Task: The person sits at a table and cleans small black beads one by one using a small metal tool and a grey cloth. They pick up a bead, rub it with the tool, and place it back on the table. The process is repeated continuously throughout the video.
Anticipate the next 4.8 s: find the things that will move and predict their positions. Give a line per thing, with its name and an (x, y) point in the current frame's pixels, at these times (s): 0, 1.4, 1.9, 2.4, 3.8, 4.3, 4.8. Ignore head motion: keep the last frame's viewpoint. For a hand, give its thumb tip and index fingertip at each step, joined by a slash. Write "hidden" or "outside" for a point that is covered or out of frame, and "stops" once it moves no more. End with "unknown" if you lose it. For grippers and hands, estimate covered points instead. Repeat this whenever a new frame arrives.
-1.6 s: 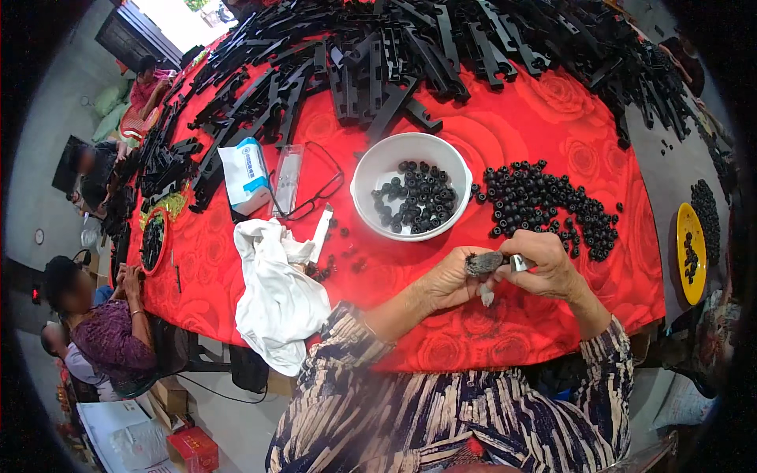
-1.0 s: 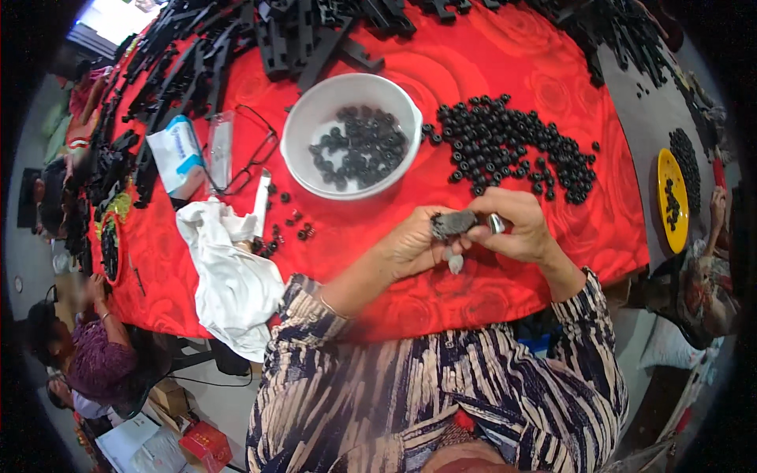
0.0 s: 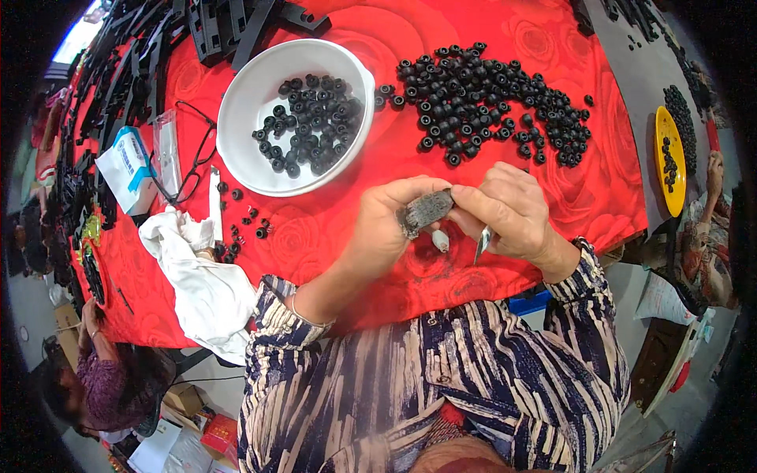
small metal blade: (483, 242) (454, 181) (451, 184) (450, 186) (468, 234) (450, 177) (449, 183)
left hand: (436, 202)/(450, 189) (430, 207)/(449, 192) (425, 207)/(446, 190) (425, 206)/(443, 191) (424, 190)/(441, 186) (423, 200)/(437, 183) (423, 202)/(439, 186)
right hand: (449, 215)/(457, 191) (460, 189)/(455, 178) (458, 193)/(452, 179) (457, 193)/(453, 182) (451, 214)/(453, 193) (461, 181)/(452, 174) (460, 188)/(454, 180)

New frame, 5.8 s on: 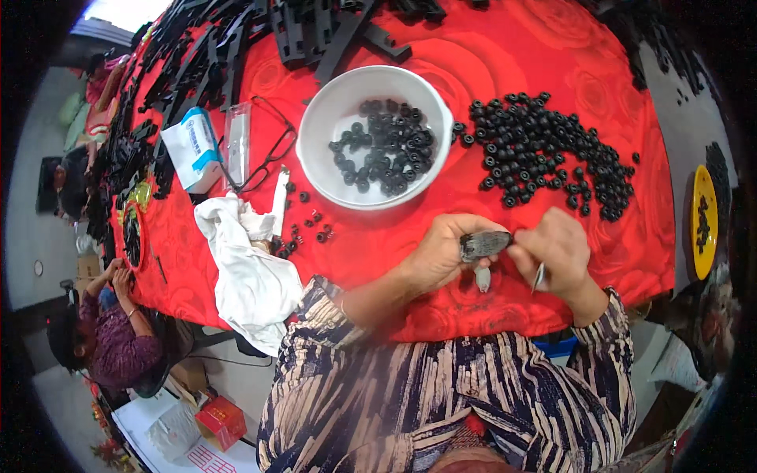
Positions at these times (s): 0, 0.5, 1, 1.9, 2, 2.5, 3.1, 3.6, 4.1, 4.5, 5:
small metal blade: (539, 277) (505, 217) (510, 210) (535, 240) (536, 238) (526, 259) (528, 276) (539, 222) (515, 219) (511, 221) (511, 224)
small black bead: (509, 202) (509, 202) (514, 194) (507, 232) (506, 232) (505, 234) (507, 235) (502, 227) stops
left hand: (493, 241)/(503, 236) (359, 146)/(351, 113) (477, 219)/(482, 196) (484, 230)/(494, 220) (483, 228)/(495, 220) (483, 229)/(497, 230) (490, 245)/(504, 233) (488, 236)/(501, 227) (485, 239)/(502, 225) stops
right hand: (517, 238)/(528, 232) (515, 209)/(516, 200) (521, 204)/(524, 194) (505, 242)/(510, 234) (504, 243)/(509, 232) (498, 251)/(500, 222) (504, 256)/(507, 227) (521, 234)/(521, 215) (520, 227)/(513, 215) (516, 229)/(511, 219) (516, 232)/(512, 221)

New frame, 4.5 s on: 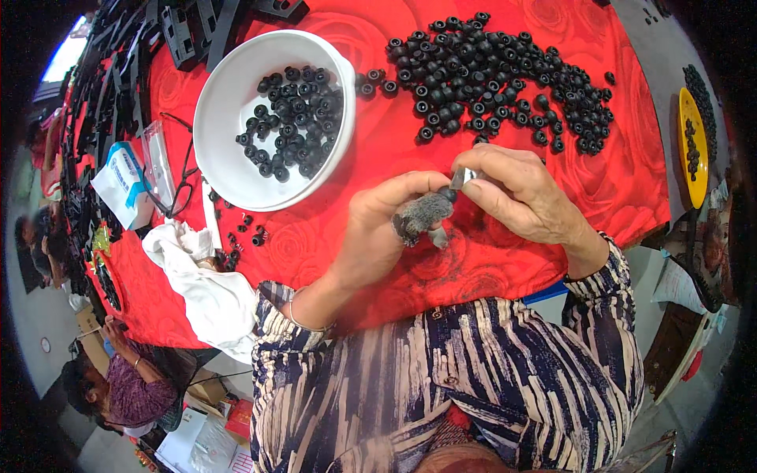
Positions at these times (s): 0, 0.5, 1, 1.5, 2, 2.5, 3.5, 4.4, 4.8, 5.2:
small metal blade: (462, 177) (463, 182) (463, 188) (452, 229) (487, 219) (493, 195) (464, 181) (465, 187) (467, 193) (491, 184)
small black bead: (448, 194) (450, 195) (451, 201) (431, 175) (456, 201) (448, 192) (455, 198) (457, 203) (458, 204) (454, 198)
left hand: (431, 209)/(448, 185) (432, 207)/(451, 185) (434, 207)/(454, 192) (421, 187)/(438, 173) (437, 199)/(461, 200) (430, 196)/(455, 185) (435, 202)/(456, 185) (440, 208)/(458, 195) (442, 210)/(460, 198) (441, 212)/(451, 188)
right hand: (470, 187)/(462, 175) (470, 191)/(463, 177) (471, 195)/(464, 186) (465, 226)/(463, 218) (459, 219)/(455, 187) (468, 210)/(469, 181) (472, 187)/(467, 179) (475, 192)/(468, 184) (477, 200)/(471, 188) (470, 210)/(471, 186)

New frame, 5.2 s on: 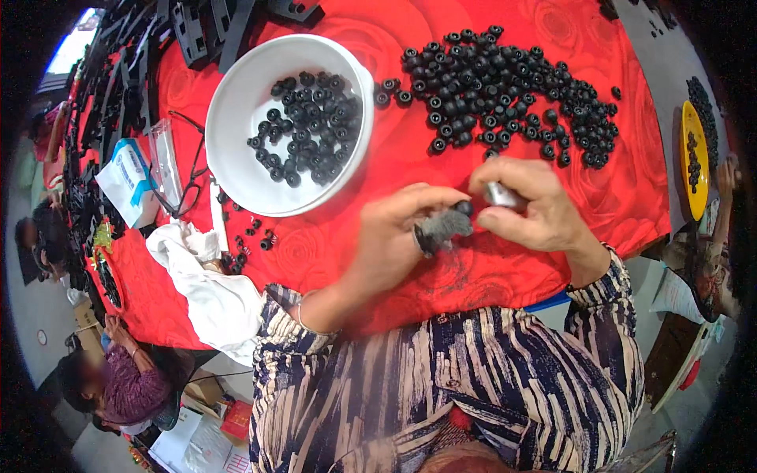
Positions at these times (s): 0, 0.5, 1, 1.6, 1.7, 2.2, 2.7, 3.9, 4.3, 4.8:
small metal blade: (500, 195) (488, 241) (485, 251) (472, 185) (468, 184) (465, 189) (466, 192) (472, 188) (471, 195) (493, 199)
left hand: (450, 222)/(461, 198) (451, 223)/(463, 217) (445, 211)/(459, 201) (434, 207)/(454, 187) (435, 209)/(453, 188) (432, 205)/(456, 186) (438, 212)/(457, 194) stops
right hand: (479, 220)/(480, 196) (476, 240)/(469, 211) (470, 232)/(468, 201) (479, 196)/(471, 181) (478, 195)/(470, 181) (476, 201)/(469, 184) (477, 202)/(471, 188) (479, 200)/(472, 187) (478, 204)/(472, 191) (486, 221)/(480, 195)

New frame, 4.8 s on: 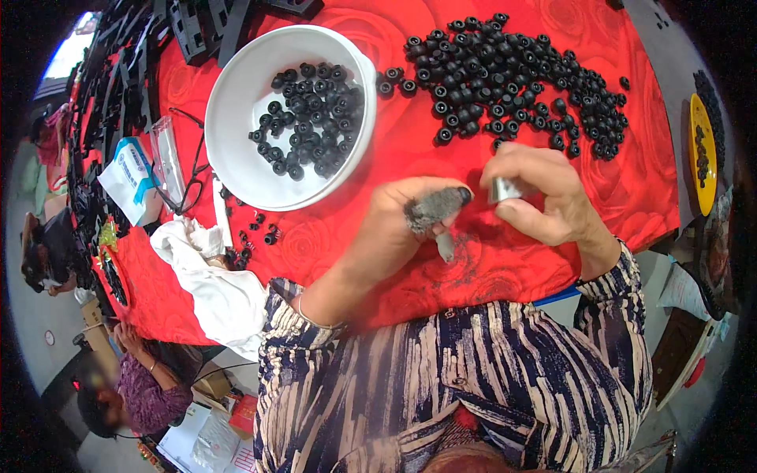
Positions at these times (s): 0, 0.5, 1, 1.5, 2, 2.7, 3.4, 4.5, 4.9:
small metal blade: (504, 190) (502, 260) (500, 155) (489, 142) (513, 212) (495, 215) (501, 217) (513, 252) (514, 223)
small black bead: (464, 195) (472, 210) hidden hidden hidden hidden hidden hidden hidden
small black bead: (499, 144) (499, 144) (497, 158) (493, 174) (489, 192) (466, 197) (469, 212) (474, 204) (467, 196)
left hand: (448, 203)/(465, 191) (459, 214)/(472, 205) (319, 153)/(301, 120) (361, 163)/(361, 127) (461, 201)/(473, 181) (454, 210)/(461, 186) (450, 206)/(467, 196) (461, 217)/(479, 197) (454, 209)/(470, 189)
right hand: (497, 214)/(491, 186) (475, 231)/(485, 210) (504, 154)/(514, 144) (499, 142)/(512, 138) (486, 207)/(495, 179) (490, 212)/(477, 185) (492, 216)/(469, 192) (482, 224)/(486, 197) (488, 211)/(489, 185)

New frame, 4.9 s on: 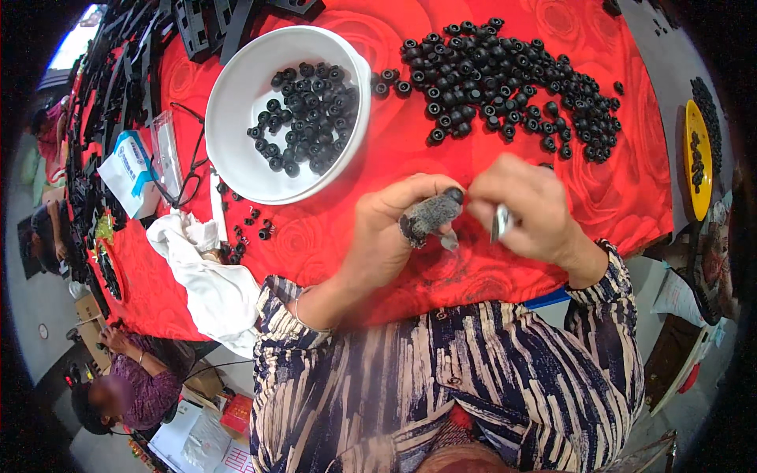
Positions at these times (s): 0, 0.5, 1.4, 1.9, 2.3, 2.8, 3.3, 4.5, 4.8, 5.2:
small metal blade: (500, 222) (473, 181) (472, 187) (471, 192) (474, 197) (479, 217) (502, 234) (469, 181) stops
small black bead: (454, 196) (455, 200) (456, 201) (458, 205) (460, 206) (463, 210) (461, 202) (459, 196) stops
left hand: (442, 209)/(457, 190) (445, 211)/(461, 193) (446, 213)/(463, 194) (448, 214)/(464, 200) (443, 207)/(459, 191) (448, 213)/(467, 210) (445, 203)/(465, 193) (441, 206)/(458, 187) stops
right hand: (475, 211)/(475, 185) (483, 191)/(475, 174) (481, 195)/(473, 181) (481, 200)/(474, 190) (482, 211)/(477, 201) (468, 223)/(462, 194) (466, 217)/(475, 201) (479, 191)/(474, 178) stops

